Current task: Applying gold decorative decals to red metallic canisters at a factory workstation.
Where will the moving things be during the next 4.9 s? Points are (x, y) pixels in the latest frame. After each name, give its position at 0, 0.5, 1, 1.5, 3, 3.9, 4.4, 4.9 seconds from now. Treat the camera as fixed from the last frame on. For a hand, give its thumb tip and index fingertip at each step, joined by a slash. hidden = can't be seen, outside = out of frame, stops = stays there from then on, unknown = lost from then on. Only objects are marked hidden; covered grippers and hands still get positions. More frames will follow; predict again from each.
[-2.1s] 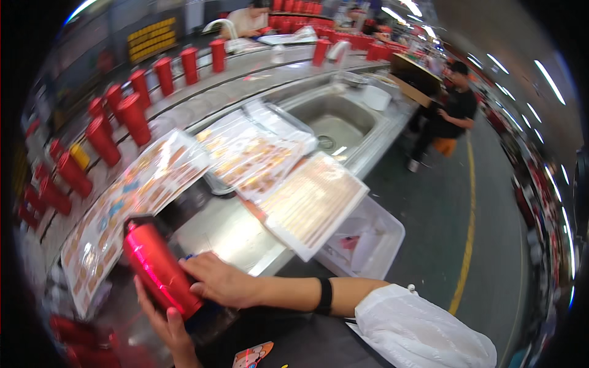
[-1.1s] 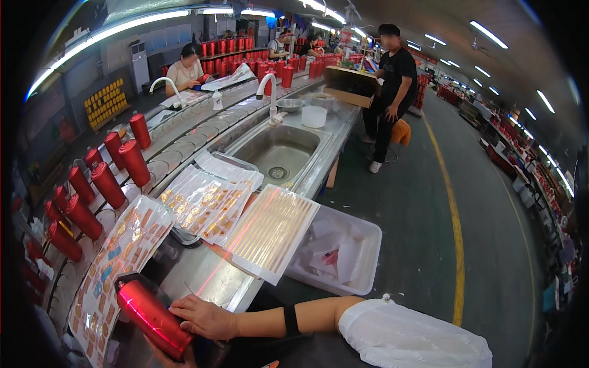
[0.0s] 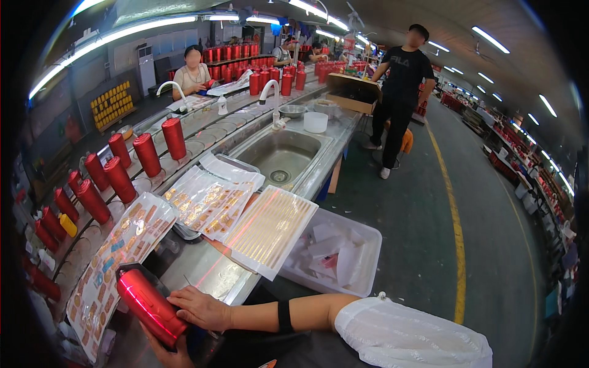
left hand: (180, 335)/(143, 321) (178, 333)/(142, 321) (186, 333)/(141, 320) (185, 332)/(140, 320) (182, 334)/(143, 321) (182, 333)/(143, 321) (187, 330)/(146, 318) outside
right hand: (179, 315)/(170, 297) (178, 314)/(171, 298) (180, 313)/(173, 298) (179, 312)/(172, 297) (180, 312)/(172, 297) (181, 312)/(173, 296) (186, 310)/(176, 296) (301, 297)/(288, 296)

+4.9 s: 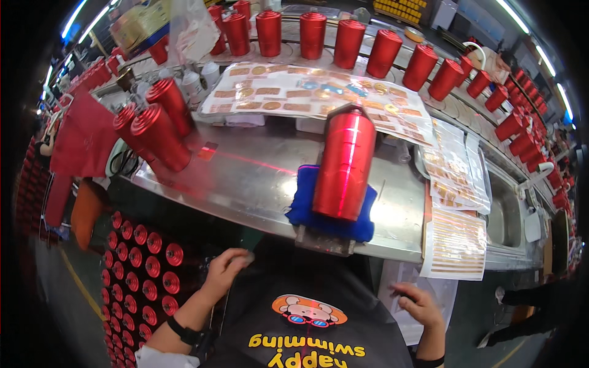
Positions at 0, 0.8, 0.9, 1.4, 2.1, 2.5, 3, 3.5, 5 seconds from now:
left hand: (242, 260)/(247, 254) (347, 213)/(347, 211) (352, 212)/(352, 209) (275, 217)/(276, 213) (224, 243)/(227, 235) (238, 247)/(237, 237) (222, 234)/(241, 231) (231, 226)/(251, 214) (290, 192)/(303, 184)
right hand: (397, 299)/(391, 286) (334, 327)/(332, 326) (333, 327)/(332, 325) (341, 343)/(340, 340) (351, 314)/(350, 310) (471, 224)/(470, 209) (432, 200)/(425, 187) (426, 199)/(425, 185) (393, 196)/(395, 195)

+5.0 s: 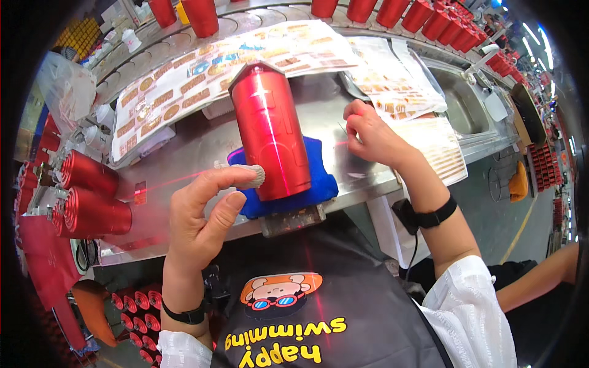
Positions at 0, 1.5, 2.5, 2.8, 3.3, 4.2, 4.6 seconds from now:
right hand: (354, 135)/(355, 133) (358, 104)/(351, 97) (348, 101)/(342, 95) (350, 103)/(343, 97) (375, 105)/(369, 99) (400, 81)/(393, 80) (359, 49)/(343, 43)

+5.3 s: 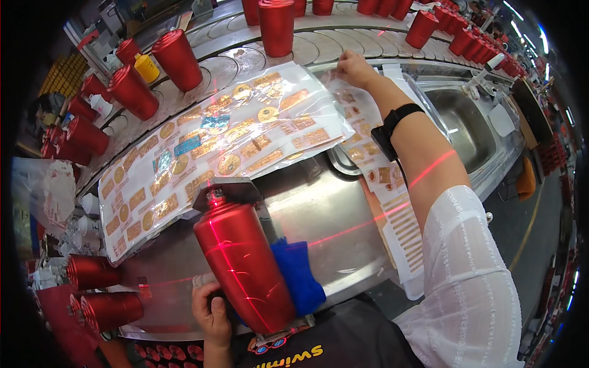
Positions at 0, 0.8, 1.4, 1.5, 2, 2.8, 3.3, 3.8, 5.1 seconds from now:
gold character decal: hidden hidden hidden hidden hidden hidden (370, 69) (375, 55) (251, 280)
left hand: (218, 298)/(218, 287) (192, 312)/(184, 288) (211, 308)/(211, 292) (196, 307)/(196, 292) (196, 295)/(197, 285) (208, 287)/(209, 275) (219, 304)/(218, 290) (212, 302)/(213, 289) (212, 268)/(204, 235)
right hand: (338, 79)/(338, 74) (383, 99)/(395, 94) (377, 98)/(369, 91) (351, 94)/(347, 84) (347, 89)/(346, 75) (359, 66)/(366, 65) (372, 67)/(374, 67) (378, 53)/(380, 53) (242, 253)/(252, 243)

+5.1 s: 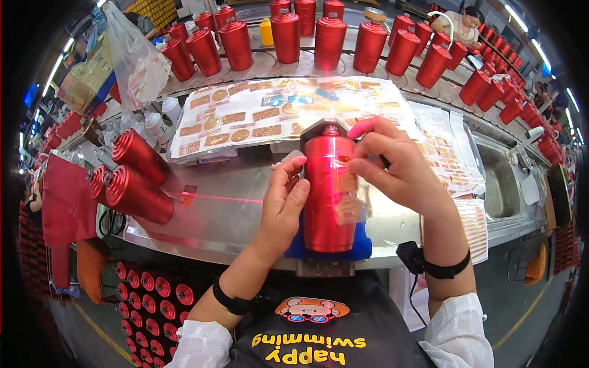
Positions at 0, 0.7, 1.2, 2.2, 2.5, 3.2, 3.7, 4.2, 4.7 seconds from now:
gold character decal: (348, 194) (338, 179) (341, 178) (406, 182) (428, 161) (359, 99) (367, 109) (331, 170) (330, 175)
left hand: (306, 183)/(304, 159) (332, 173)/(323, 145) (333, 176)/(331, 167) (332, 137)/(336, 100) (254, 146)/(265, 101) (111, 100)/(131, 47) (52, 212)/(61, 111) (330, 187)/(301, 143) (327, 192)/(304, 148)
right hand: (356, 168)/(365, 163) (348, 155)/(356, 153) (370, 204)/(374, 193) (425, 185)/(432, 182) (448, 160)/(451, 162) (361, 99)/(363, 96) (380, 104)/(387, 100) (343, 155)/(352, 149) (338, 155)/(345, 150)

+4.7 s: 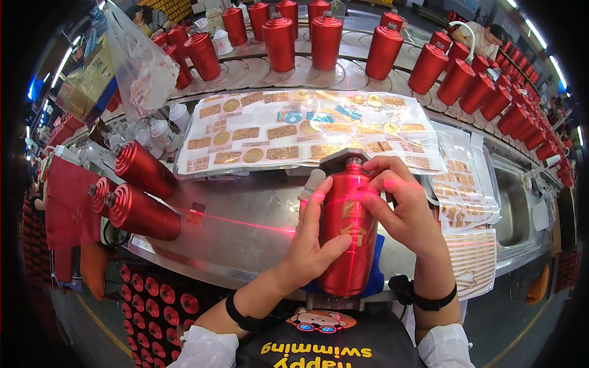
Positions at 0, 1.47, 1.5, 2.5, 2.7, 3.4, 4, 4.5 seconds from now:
red metallic canister: (347, 232) (365, 237) (365, 237) (368, 230) stops
gold character decal: (353, 219) (362, 218) (362, 219) (367, 214) stops
left hand: (349, 238)/(327, 184) (364, 231)/(337, 183) (364, 230)/(336, 183) (369, 227)/(340, 179) unknown
right hand: (364, 200)/(371, 194) (384, 229)/(383, 187) (383, 232)/(383, 186) (389, 231)/(386, 180) (388, 231)/(384, 182) (390, 221)/(381, 182) (382, 214)/(379, 180) (381, 213)/(379, 180)

